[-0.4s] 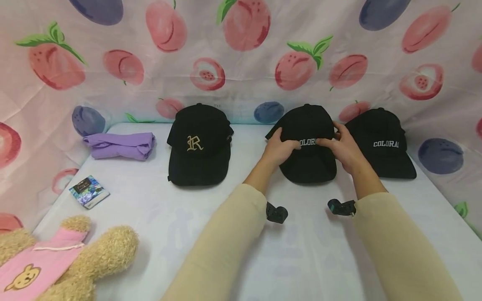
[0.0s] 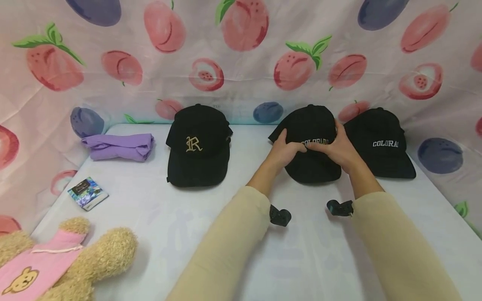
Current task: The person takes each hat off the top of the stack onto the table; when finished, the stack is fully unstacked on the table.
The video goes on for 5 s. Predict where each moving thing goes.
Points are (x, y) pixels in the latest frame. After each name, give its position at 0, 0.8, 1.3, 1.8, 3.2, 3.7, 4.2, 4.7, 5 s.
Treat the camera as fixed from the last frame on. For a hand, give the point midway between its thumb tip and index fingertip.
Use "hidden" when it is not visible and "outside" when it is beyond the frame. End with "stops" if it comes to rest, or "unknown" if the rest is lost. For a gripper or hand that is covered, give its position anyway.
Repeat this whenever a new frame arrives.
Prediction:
black COLORADO cap: (310, 144) (316, 145) (318, 143) (320, 142) stops
left hand: (295, 137) (302, 143) (295, 146) (285, 148) (263, 150) (258, 146) (248, 142) (229, 136) (218, 135)

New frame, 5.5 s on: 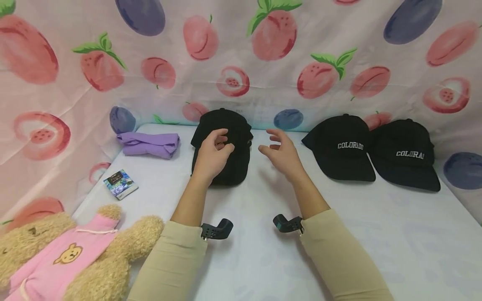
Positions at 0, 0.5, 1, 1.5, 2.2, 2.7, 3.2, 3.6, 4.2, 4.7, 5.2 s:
black cap with gold R: (221, 147) (221, 147) (221, 147) (221, 147) (223, 147) (223, 148) (226, 148) (229, 146) (236, 143) (250, 138) (262, 135)
left hand: (231, 137) (220, 137) (209, 137) (203, 143) (207, 142) (207, 141) (210, 139) (213, 139) (221, 137) (233, 130) (246, 127)
right hand: (264, 138) (251, 140) (247, 137) (245, 138) (242, 137) (240, 137) (244, 136) (248, 133) (257, 129) (271, 124) (284, 121)

